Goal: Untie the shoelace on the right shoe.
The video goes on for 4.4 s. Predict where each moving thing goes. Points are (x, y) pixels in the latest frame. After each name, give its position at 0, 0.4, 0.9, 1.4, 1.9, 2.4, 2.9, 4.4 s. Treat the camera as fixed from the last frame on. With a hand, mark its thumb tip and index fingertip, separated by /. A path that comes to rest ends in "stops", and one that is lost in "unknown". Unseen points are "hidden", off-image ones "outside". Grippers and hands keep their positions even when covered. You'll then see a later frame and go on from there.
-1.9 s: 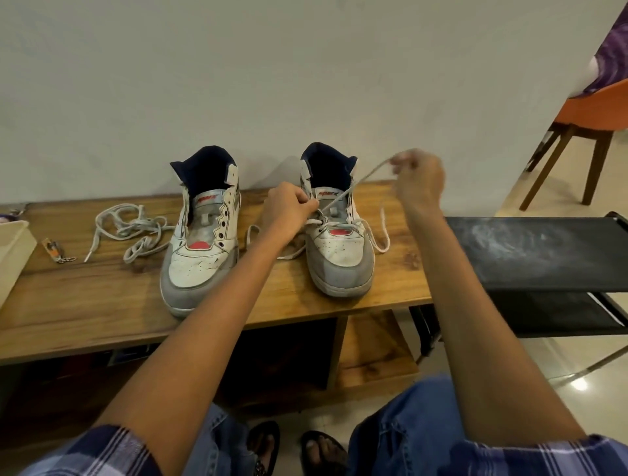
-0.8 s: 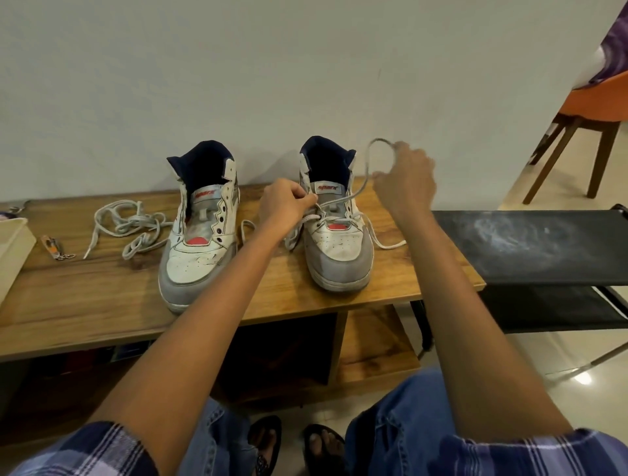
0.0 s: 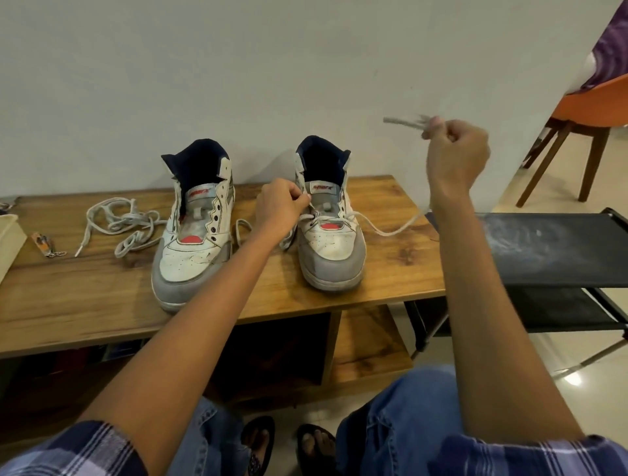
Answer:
white shoelace: (355, 216) (328, 220) (341, 219) (332, 213) (300, 207) (281, 231) (338, 217) (284, 231)
left hand: (309, 191)/(307, 203) (319, 185)/(302, 164) (338, 211)/(336, 209) (326, 186)/(313, 171) (234, 152)/(256, 158) (340, 206)/(344, 206) (349, 194)/(342, 180) (278, 182)/(284, 184)
right hand: (441, 116)/(422, 131) (330, 192)/(354, 205) (350, 204)/(357, 210) (348, 201)/(355, 210) (363, 207)/(368, 209) (360, 206)/(364, 211) stops

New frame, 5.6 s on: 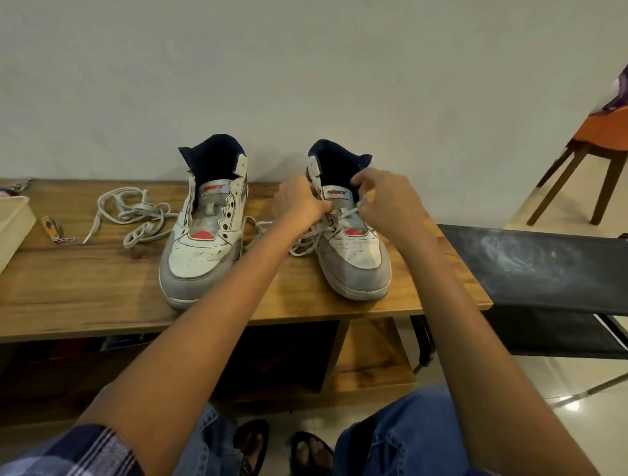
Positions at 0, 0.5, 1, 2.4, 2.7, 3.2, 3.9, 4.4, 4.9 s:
white shoelace: (332, 218) (338, 219) (347, 213) (329, 227) (326, 227) (386, 222) (331, 224) (302, 232) (336, 206)
white and grey high-top sneaker: (348, 225) (348, 224) (350, 224) (350, 223) (348, 225) (349, 224) (349, 221) (350, 226) (334, 219)
left hand: (334, 202)/(320, 194) (332, 204)/(321, 194) (331, 204)/(322, 193) (329, 205)/(321, 194) (329, 206)/(319, 195) (332, 207)/(324, 196) (330, 200)/(317, 178) (362, 219)/(361, 218) (329, 190)/(321, 179)
right hand: (366, 198)/(355, 178) (430, 196)/(425, 175) (459, 160)/(453, 151) (353, 191)/(345, 178) (338, 209)/(346, 224) (419, 175)/(414, 188) (373, 218)/(372, 228) (371, 214)/(374, 226) (361, 214)/(354, 222)

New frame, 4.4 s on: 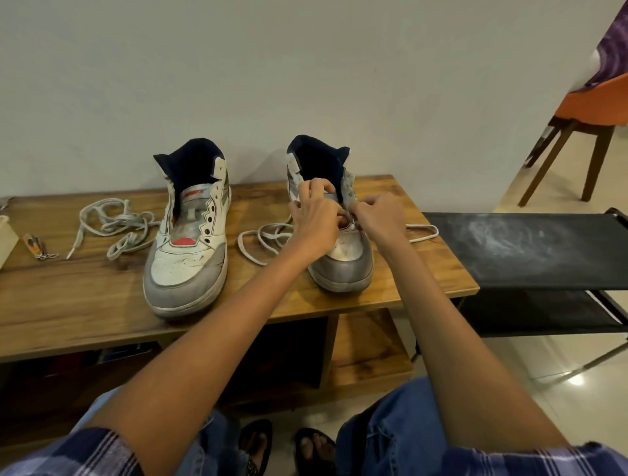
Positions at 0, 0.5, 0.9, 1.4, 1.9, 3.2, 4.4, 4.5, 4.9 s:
white shoelace: (286, 232) (318, 203) (265, 227) (273, 250) (289, 217) (253, 224) (251, 227) (246, 222) (250, 220)
white and grey high-top sneaker: (334, 222) (317, 216) (320, 218) (317, 219) (319, 219) (317, 224) (316, 225) stops
left hand: (345, 213)/(344, 212) (309, 187)/(301, 177) (331, 197)/(329, 195) (329, 204)/(323, 179) (243, 125)/(254, 131) (335, 215)/(330, 209) (324, 209)/(317, 207) (318, 205)/(320, 198) (306, 186)/(316, 193)
right hand: (354, 208)/(357, 220) (344, 209)/(338, 217) (343, 208)/(341, 217) (340, 207)/(339, 217) (346, 207)/(346, 218) (337, 205)/(340, 216) (336, 202)/(337, 214) stops

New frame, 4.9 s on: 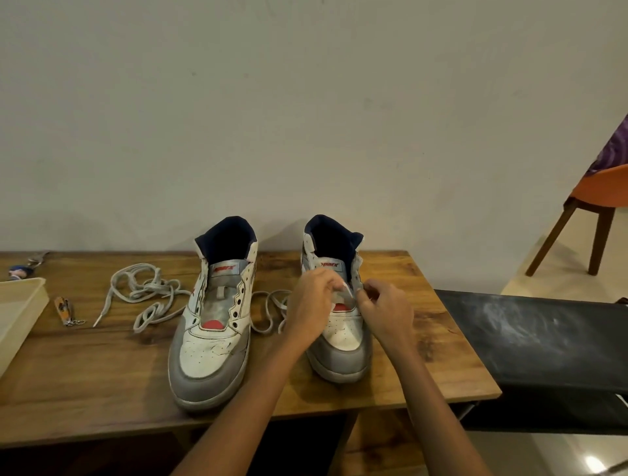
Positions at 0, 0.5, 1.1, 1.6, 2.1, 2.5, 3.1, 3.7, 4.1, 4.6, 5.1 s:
white shoelace: (277, 304) (276, 296) (411, 304) (346, 307) (331, 309) (371, 291) (366, 303) (369, 287) (373, 312) (328, 323) (401, 279)
left hand: (333, 274)/(341, 281) (250, 238)/(269, 239) (322, 271)/(335, 261) (339, 301)/(338, 283) (337, 299)/(346, 279) (331, 297)/(338, 293) (316, 294)/(328, 296) (318, 291)/(331, 282) (317, 291)/(327, 282) (310, 293)/(327, 297) (307, 294)/(317, 297)
right hand: (360, 287)/(359, 298) (361, 287)/(366, 272) (436, 274)/(444, 271) (337, 296)/(348, 302) (338, 299)/(335, 291) (416, 268)/(410, 274) (339, 301)/(349, 300) (414, 262)/(410, 268) (368, 265)/(367, 273) (337, 300)/(338, 301) (408, 255)/(401, 255)

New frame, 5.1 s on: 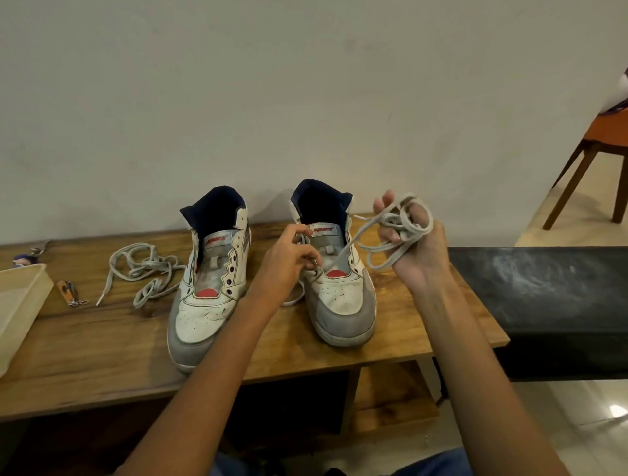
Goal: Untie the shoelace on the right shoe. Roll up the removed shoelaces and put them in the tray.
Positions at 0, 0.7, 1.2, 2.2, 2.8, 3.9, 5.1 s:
white shoelace: (394, 230) (339, 258) (359, 244) (437, 226) (382, 219) (216, 234) (148, 286)
white and grey high-top sneaker: (334, 269) (332, 269) (333, 269) (330, 269) (320, 267) stops
left hand: (301, 257)/(312, 259) (305, 254)/(314, 244) (311, 259)/(318, 254) (304, 256)/(313, 259) (295, 253)/(303, 250) (187, 213)/(195, 208) (154, 205)/(159, 179)
right hand: (401, 205)/(392, 204) (339, 251)/(344, 243) (354, 231)/(355, 233) (452, 202)/(440, 215) (391, 193)/(380, 197) (213, 217)/(199, 225) (157, 250)/(160, 243)

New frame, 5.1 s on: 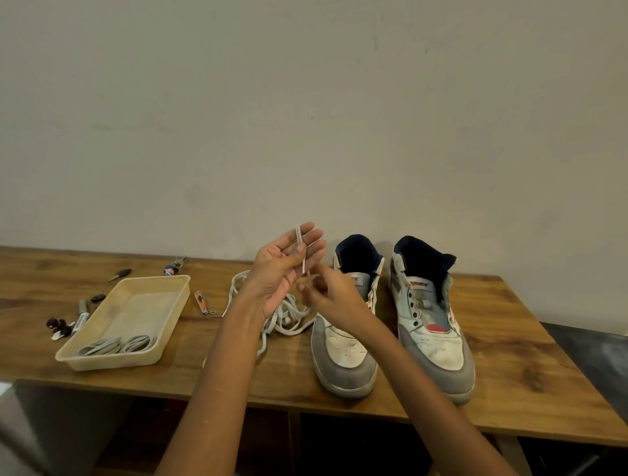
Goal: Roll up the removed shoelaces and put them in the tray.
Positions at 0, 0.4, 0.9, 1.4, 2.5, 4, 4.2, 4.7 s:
white shoelace: (289, 309) (300, 316) (302, 326) (331, 339) (307, 338) (326, 346) (328, 347) (332, 349)
left hand: (308, 247)/(315, 228) (303, 246)/(307, 232) (331, 263)/(338, 235) (348, 266)/(353, 236) (322, 244)/(337, 240) (333, 259)/(346, 250) (336, 264)/(347, 253) (315, 244)/(320, 235)
right hand: (298, 281)/(298, 276) (303, 277)/(317, 289) (339, 241)/(339, 250) (350, 233)/(352, 246) (329, 276)/(320, 242) (336, 240)/(342, 255) (335, 242)/(341, 255) (339, 246)/(346, 270)

